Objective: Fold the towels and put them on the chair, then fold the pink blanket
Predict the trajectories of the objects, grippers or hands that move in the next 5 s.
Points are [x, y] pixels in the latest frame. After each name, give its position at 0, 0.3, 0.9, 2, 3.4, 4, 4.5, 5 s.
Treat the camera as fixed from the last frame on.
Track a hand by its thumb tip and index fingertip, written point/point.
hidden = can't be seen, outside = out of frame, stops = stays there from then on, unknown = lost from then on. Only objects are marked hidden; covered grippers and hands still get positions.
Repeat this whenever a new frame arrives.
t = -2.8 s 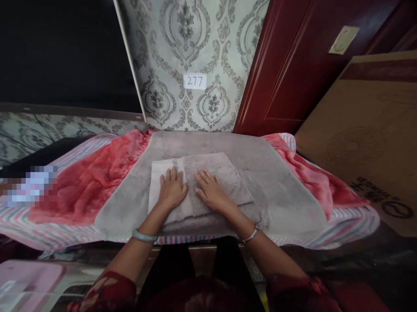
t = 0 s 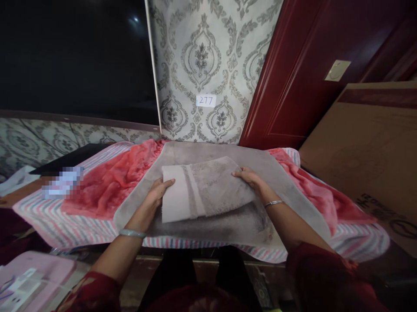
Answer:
folded light grey towel: [204, 188] [202, 187] [199, 196] [200, 191] stops
left hand: [176, 181]/[174, 178] [182, 195]/[178, 189] [181, 201]/[176, 196] [180, 170]/[181, 164] [186, 174]/[184, 167] [186, 174]/[184, 167] [185, 175]/[184, 167] [159, 186]/[158, 180]
right hand: [231, 174]/[230, 173] [228, 159]/[226, 154] [222, 172]/[222, 171] [203, 173]/[201, 165] [189, 196]/[196, 184] [229, 201]/[235, 191] [234, 195]/[241, 185] [238, 199]/[240, 188]

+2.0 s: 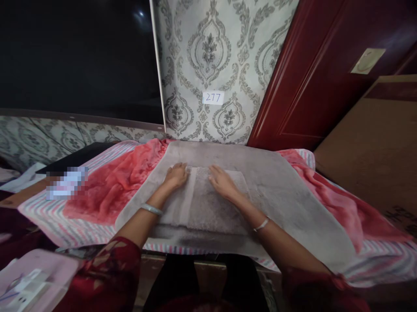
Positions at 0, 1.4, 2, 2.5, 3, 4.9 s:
left hand: [185, 173]/[186, 165] [191, 177]/[189, 168] [191, 177]/[189, 169] [190, 177]/[189, 169] [163, 190]/[162, 183] [174, 172]/[175, 170]
right hand: [210, 177]/[207, 168] [194, 202]/[202, 188] [238, 207]/[243, 196] [243, 202]/[250, 191] [248, 206]/[249, 193] [244, 176]/[243, 173]

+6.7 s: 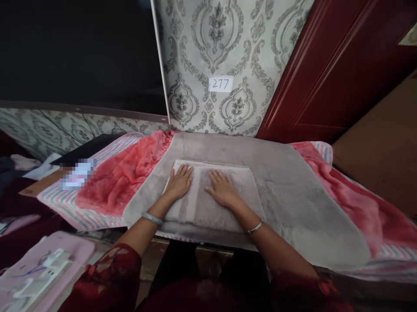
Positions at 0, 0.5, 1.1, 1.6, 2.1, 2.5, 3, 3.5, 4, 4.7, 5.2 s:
right hand: [206, 187]/[209, 174] [227, 183]/[233, 172] unknown

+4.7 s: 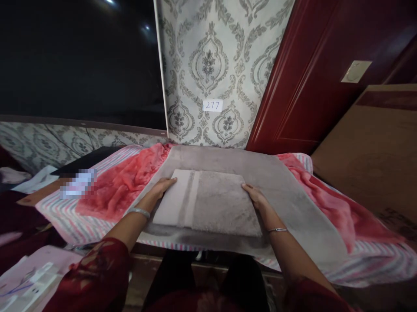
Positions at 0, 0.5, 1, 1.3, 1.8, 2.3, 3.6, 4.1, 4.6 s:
left hand: [182, 176]/[178, 181] [186, 178]/[187, 167] [196, 185]/[197, 176] [197, 185]/[198, 175] [197, 184]/[197, 175] [196, 184]/[196, 174] [180, 187]/[177, 188] [179, 184]/[176, 183] [173, 182]/[170, 176]
right hand: [239, 183]/[237, 183] [224, 180]/[226, 170] [217, 187]/[221, 176] [237, 189]/[241, 180] [205, 210]/[209, 195] [245, 212]/[247, 199] [246, 197]/[246, 191] [243, 193]/[246, 180] [241, 190]/[244, 181]

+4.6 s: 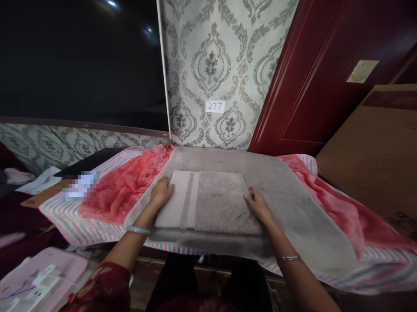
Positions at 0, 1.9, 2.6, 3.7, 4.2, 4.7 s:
folded light grey towel: [208, 201] [209, 199] [209, 197] [211, 202] [212, 212] [213, 211]
left hand: [175, 184]/[172, 179] [178, 185]/[175, 185] [179, 187]/[177, 186] [196, 209]/[191, 203] [202, 244]/[196, 271] [192, 183]/[188, 183]
right hand: [244, 192]/[246, 183] [244, 196]/[242, 199] [242, 189]/[241, 186] [238, 220]/[229, 236] [236, 219]/[232, 215] [237, 218]/[233, 213]

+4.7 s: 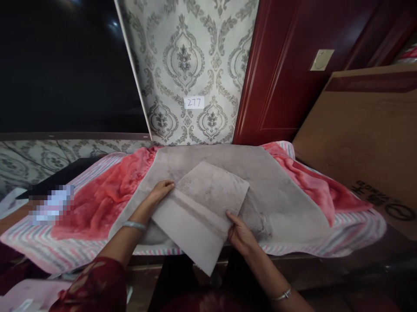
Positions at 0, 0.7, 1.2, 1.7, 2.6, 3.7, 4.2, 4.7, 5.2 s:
folded light grey towel: [203, 209] [203, 210] [201, 207] [187, 215] [164, 228] [287, 231] hidden hidden hidden
left hand: [178, 184]/[175, 184] [181, 191]/[178, 193] [174, 223]/[172, 215] unknown
right hand: [225, 211]/[222, 207] [229, 212]/[226, 208] [226, 215]/[223, 210] [252, 212]/[254, 201] [202, 187]/[205, 187] outside unknown

